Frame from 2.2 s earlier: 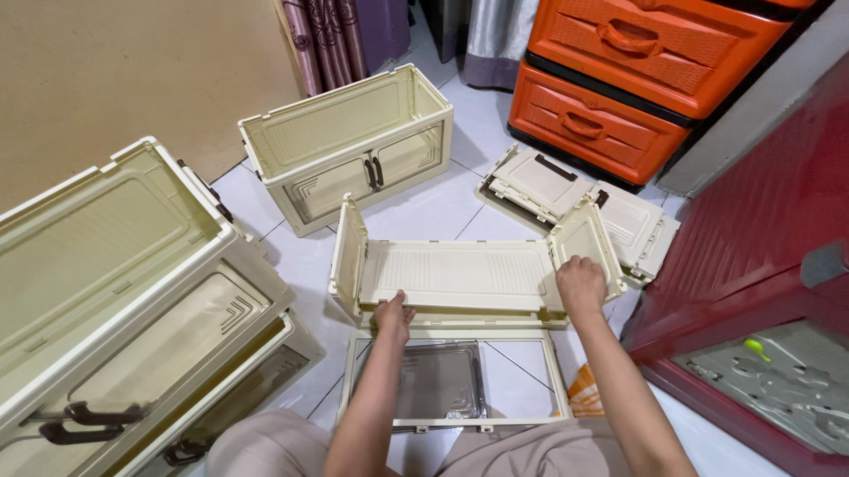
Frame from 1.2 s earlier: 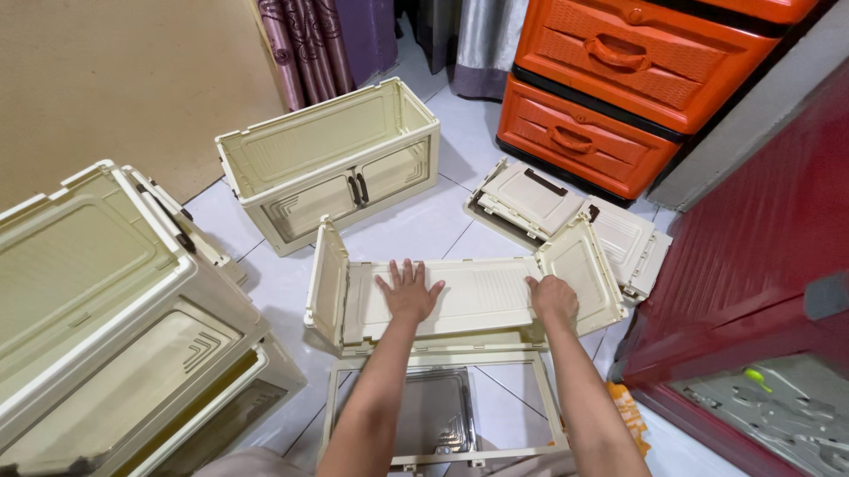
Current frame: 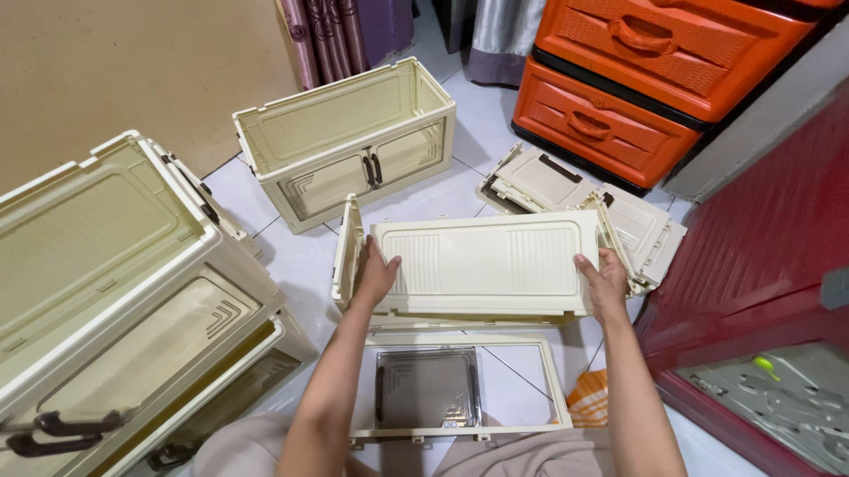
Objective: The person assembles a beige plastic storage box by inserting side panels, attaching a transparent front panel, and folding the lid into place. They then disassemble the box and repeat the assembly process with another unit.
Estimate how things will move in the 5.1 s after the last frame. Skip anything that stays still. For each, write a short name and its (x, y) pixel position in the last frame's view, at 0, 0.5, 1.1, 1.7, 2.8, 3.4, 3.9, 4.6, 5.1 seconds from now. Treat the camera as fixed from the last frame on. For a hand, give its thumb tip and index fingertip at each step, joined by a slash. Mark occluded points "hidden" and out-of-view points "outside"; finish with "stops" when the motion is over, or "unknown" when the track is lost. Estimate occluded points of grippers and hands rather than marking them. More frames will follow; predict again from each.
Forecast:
long ribbed beige panel: (482, 264) (472, 289) (460, 363) (450, 372) (446, 373) (497, 375) stops
beige side panel with handle: (346, 252) (346, 252) (346, 252) (346, 252) (346, 252) (375, 288) (374, 284) (376, 270) (393, 373)
beige base tray: (463, 319) (463, 319) (463, 319) (463, 319) (463, 319) (463, 319) (452, 289) (470, 285) (459, 281)
left hand: (400, 256)/(369, 235) (380, 303)/(347, 271) (349, 380)/(324, 341) (342, 385)/(329, 352) (353, 372)/(337, 336) (345, 334)/(343, 304) (344, 334)/(346, 307) (346, 330)/(350, 309) (350, 322)/(349, 320)
right hand: (577, 258)/(586, 250) (582, 297)/(600, 270) (572, 381)/(576, 356) (549, 391)/(555, 379) (517, 354)/(528, 326) (414, 292)/(442, 283) (420, 270)/(424, 296) (426, 268)/(424, 289) (436, 366)/(441, 368)

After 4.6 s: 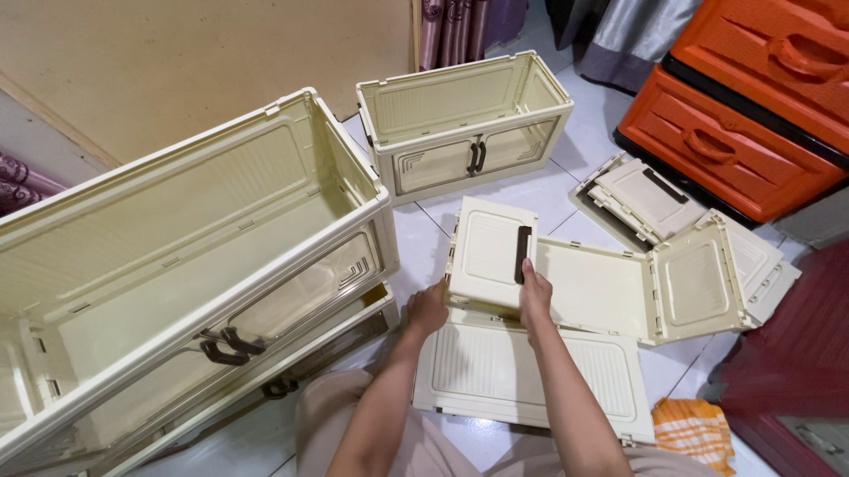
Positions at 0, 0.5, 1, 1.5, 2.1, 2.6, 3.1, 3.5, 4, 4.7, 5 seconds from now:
beige side panel with handle: (494, 252) (497, 356) (484, 378) (477, 377) (478, 363) stops
beige side panel with handle: (696, 280) (696, 280) (696, 280) (696, 280) (696, 280) (697, 283) (614, 284) (602, 283) (595, 282) (626, 303) (608, 339)
beige base tray: (570, 286) (547, 281) (551, 282) (551, 282) (551, 282) (551, 282) (534, 276) (545, 263) (550, 257) (563, 270) (563, 270)
left hand: (440, 303)/(445, 284) (442, 296)/(438, 294) (462, 322)/(447, 307) (461, 328)/(444, 305) (474, 315)/(461, 296) (632, 300)/(607, 289) (624, 299)/(608, 296) (606, 294)/(609, 308) (606, 299)/(616, 310) (645, 346)/(648, 344) (596, 412)/(592, 423)
right hand: (528, 261)/(521, 281) (529, 355)/(529, 358) (511, 375)/(516, 379) (513, 389)/(528, 386) (671, 353)/(705, 355) (708, 340)/(727, 331) (681, 329)/(686, 317) (662, 334)/(666, 312) (650, 335)/(656, 312) (689, 339)/(706, 328) (672, 373)/(677, 348)

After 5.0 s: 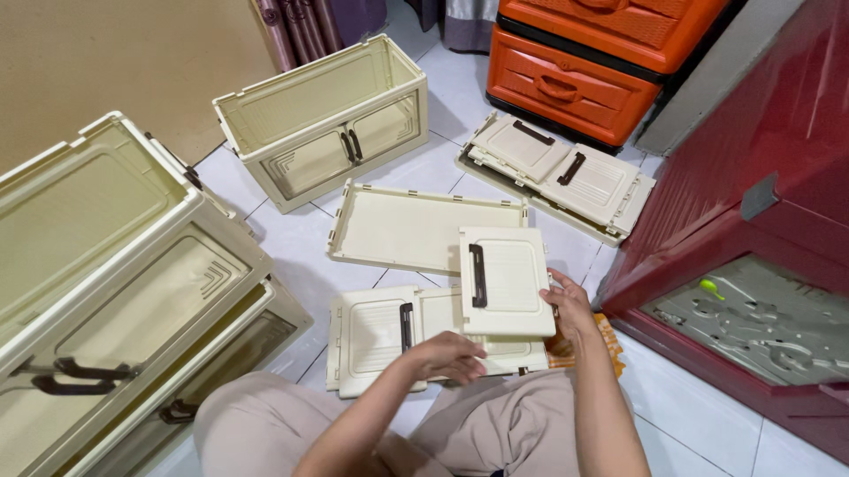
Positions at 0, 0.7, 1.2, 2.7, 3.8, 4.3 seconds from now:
long ribbed beige panel: (443, 318) (443, 318) (431, 337) (430, 228) hidden hidden
beige side panel with handle: (374, 338) (382, 340) (384, 337) (384, 220) (389, 258) (393, 268)
beige side panel with handle: (505, 281) (479, 330) (482, 327) (477, 234) (478, 256) (481, 266)
left hand: (477, 346)/(480, 357) (361, 324)/(342, 330) (360, 323)/(352, 333) (357, 228)/(332, 214) (386, 310)/(361, 261) (384, 307)/(345, 282)
right hand: (541, 294)/(544, 271) (517, 319)/(531, 309) (509, 315)/(522, 316) (506, 227)/(535, 225) (497, 265)/(521, 244) (486, 298)/(503, 281)

